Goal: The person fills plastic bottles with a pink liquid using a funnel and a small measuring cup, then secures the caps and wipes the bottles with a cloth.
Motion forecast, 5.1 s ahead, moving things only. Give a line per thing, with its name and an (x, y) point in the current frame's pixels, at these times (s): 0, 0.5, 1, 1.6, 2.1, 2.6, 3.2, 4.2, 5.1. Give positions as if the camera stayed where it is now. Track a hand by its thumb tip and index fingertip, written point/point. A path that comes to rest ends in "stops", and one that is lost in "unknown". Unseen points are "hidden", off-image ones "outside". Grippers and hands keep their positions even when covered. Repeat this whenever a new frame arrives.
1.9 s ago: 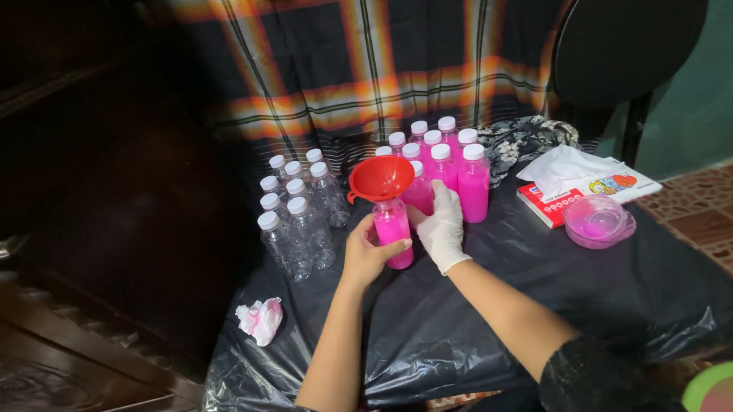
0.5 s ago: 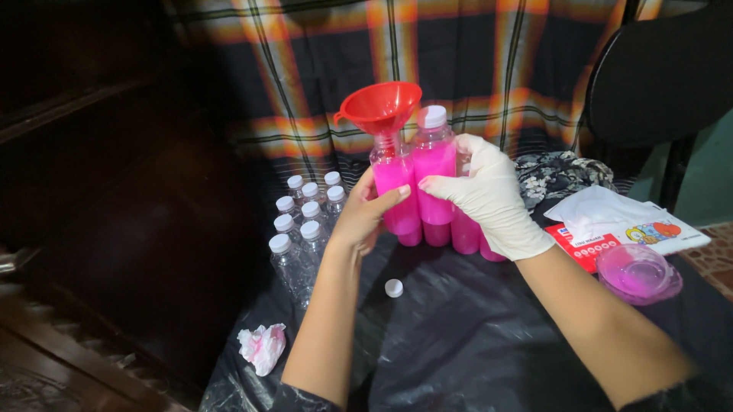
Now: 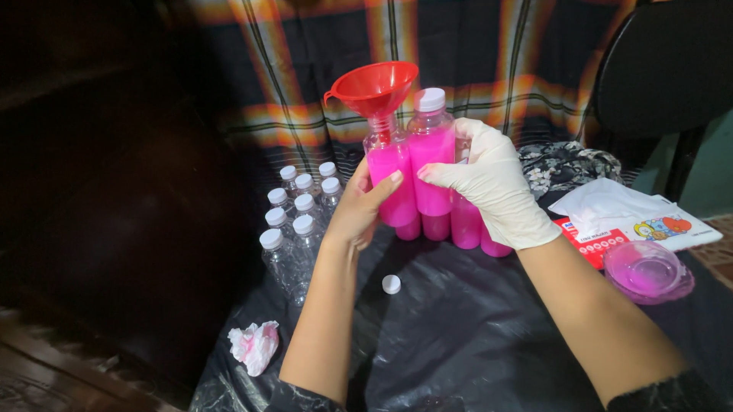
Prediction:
open bottle of pink liquid: (391, 177) (388, 173) (391, 170) (398, 168) (399, 169) (399, 169) (401, 170) stops
red plastic funnel: (374, 89) (375, 86) (378, 81) (386, 76) (386, 76) (387, 76) (388, 77) (397, 78) (396, 79)
capped bottle of pink liquid: (433, 154) (429, 154) (433, 152) (442, 150) (442, 150) (443, 151) (445, 152) stops
left hand: (404, 173)/(395, 146) (411, 178)/(395, 146) (413, 177)/(398, 147) (416, 187)/(403, 146) (420, 187)/(403, 146) (418, 185)/(403, 145) (419, 186)/(404, 146) (425, 187)/(409, 146) (426, 189)/(408, 146)
right hand: (404, 172)/(425, 141) (403, 176)/(422, 139) (410, 177)/(424, 140) (423, 179)/(434, 139) (424, 179)/(431, 135) (427, 183)/(434, 138) (431, 185)/(436, 144) stops

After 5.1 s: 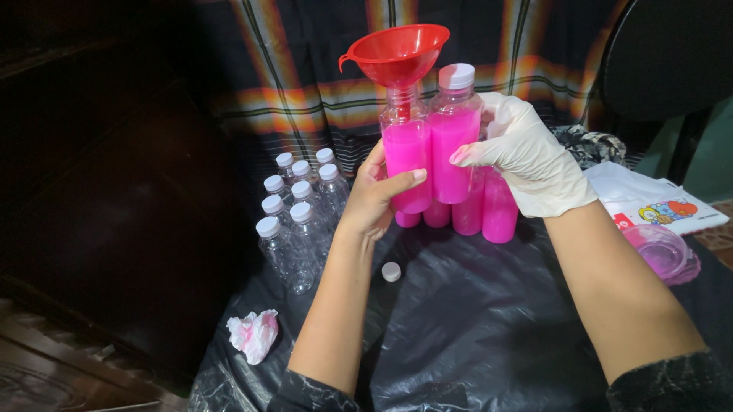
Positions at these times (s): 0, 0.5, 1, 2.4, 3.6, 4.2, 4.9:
open bottle of pink liquid: (407, 154) (405, 155) (403, 156) (416, 227) stops
red plastic funnel: (397, 56) (395, 56) (391, 61) (408, 160) (411, 169) stops
capped bottle of pink liquid: (454, 134) (453, 135) (450, 138) (452, 216) stops
left hand: (429, 172)/(409, 128) (426, 171)/(409, 128) (427, 173)/(411, 135) (437, 241)/(419, 208) (433, 241)/(407, 212) stops
right hand: (438, 171)/(439, 114) (436, 169)/(437, 113) (429, 176)/(432, 117) (435, 239)/(447, 196) (437, 235)/(455, 206) outside (674, 242)/(728, 282)

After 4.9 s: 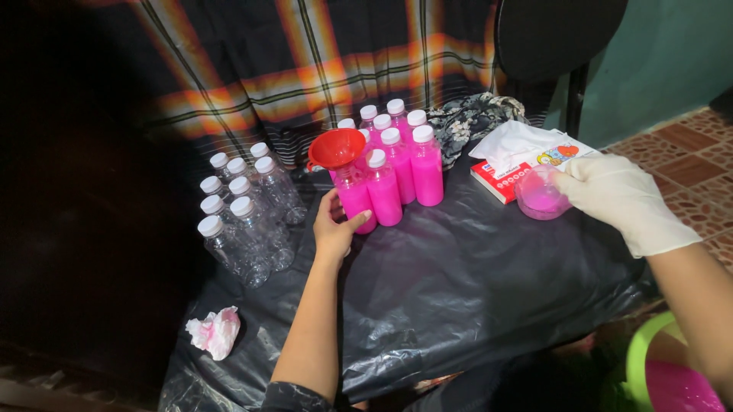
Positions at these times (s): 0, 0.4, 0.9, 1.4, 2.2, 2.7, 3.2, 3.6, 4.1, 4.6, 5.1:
small translucent measuring cup: (542, 190) (542, 187) (540, 192) (547, 185) (401, 86) (319, 102) (324, 100) (321, 99) stops
left hand: (369, 213)/(342, 189) (369, 212)/(343, 188) (368, 211)/(344, 187) (368, 211)/(343, 187) (368, 211)/(341, 188) (367, 212)/(340, 187) (368, 214)/(345, 191) (366, 214)/(345, 191) (366, 215)/(344, 191) (365, 216)/(343, 190) (343, 224)/(341, 188)
right hand: (551, 174)/(588, 197) (549, 181)/(578, 195) (543, 196)/(556, 200) (561, 165)/(568, 186) (417, 61)/(438, 71) (329, 96)/(340, 103) (339, 107)/(358, 109) (340, 112)/(350, 108) (336, 109)/(351, 110) (345, 108)/(347, 108) (342, 107)/(353, 109)

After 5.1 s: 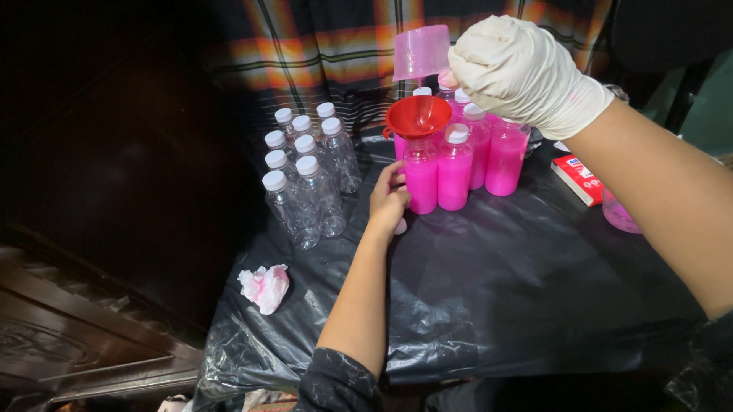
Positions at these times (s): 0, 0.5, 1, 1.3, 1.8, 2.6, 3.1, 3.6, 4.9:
small translucent measuring cup: (421, 53) (422, 58) (422, 61) (422, 69) (423, 79) (424, 78) (427, 78) (426, 71) (665, 176)
right hand: (444, 70)/(454, 75) (442, 74)/(453, 67) (437, 77)/(461, 77) (442, 89)/(451, 79) (439, 95)/(451, 86) (438, 91)/(464, 95) (442, 84)/(450, 92) (453, 86)/(453, 91) (700, 190)/(710, 199)

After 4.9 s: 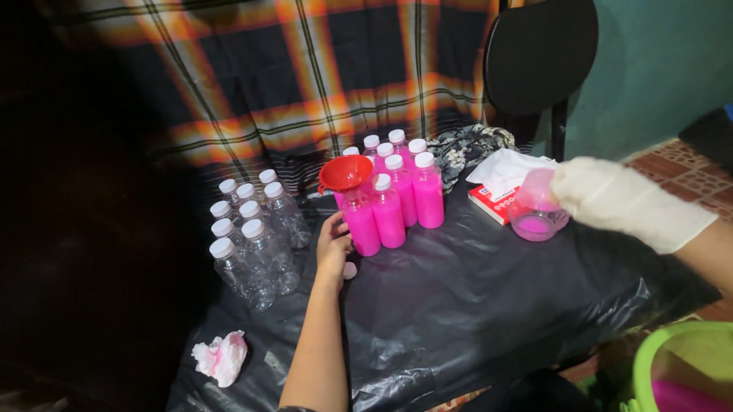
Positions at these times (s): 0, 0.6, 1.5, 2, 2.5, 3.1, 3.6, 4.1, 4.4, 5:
small translucent measuring cup: (541, 192) (530, 210) (533, 209) (550, 197) (533, 174) (334, 132) (334, 134) (338, 131) stops
right hand: (565, 199)/(574, 204) (550, 220)/(553, 222) (543, 194)/(558, 208) (567, 182)/(571, 191) (552, 155)/(547, 172) (346, 123)/(357, 126) (345, 126)/(358, 130) (348, 122)/(360, 126) (346, 122)/(360, 127) (350, 129)/(361, 133)

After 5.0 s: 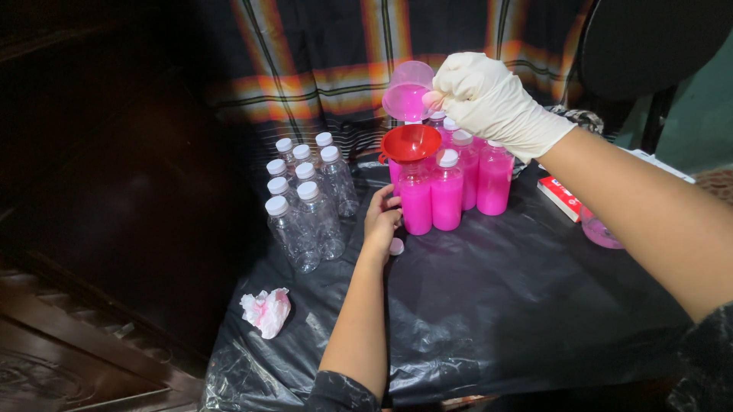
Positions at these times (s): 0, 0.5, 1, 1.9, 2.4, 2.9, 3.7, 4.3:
small translucent measuring cup: (410, 92) (409, 93) (408, 88) (413, 95) (419, 98) (425, 92) (556, 103) (660, 175)
left hand: (398, 219)/(395, 186) (398, 219)/(395, 186) (398, 218)/(395, 186) (398, 218)/(395, 186) (398, 218)/(395, 185) (397, 219)/(395, 185) (408, 188)/(415, 175) (516, 133)/(495, 112)
right hand: (426, 95)/(437, 101) (425, 97)/(437, 103) (425, 92)/(430, 97) (425, 86)/(434, 98) (429, 78)/(439, 98) (441, 67)/(438, 93) (586, 83)/(601, 92) (688, 166)/(693, 181)

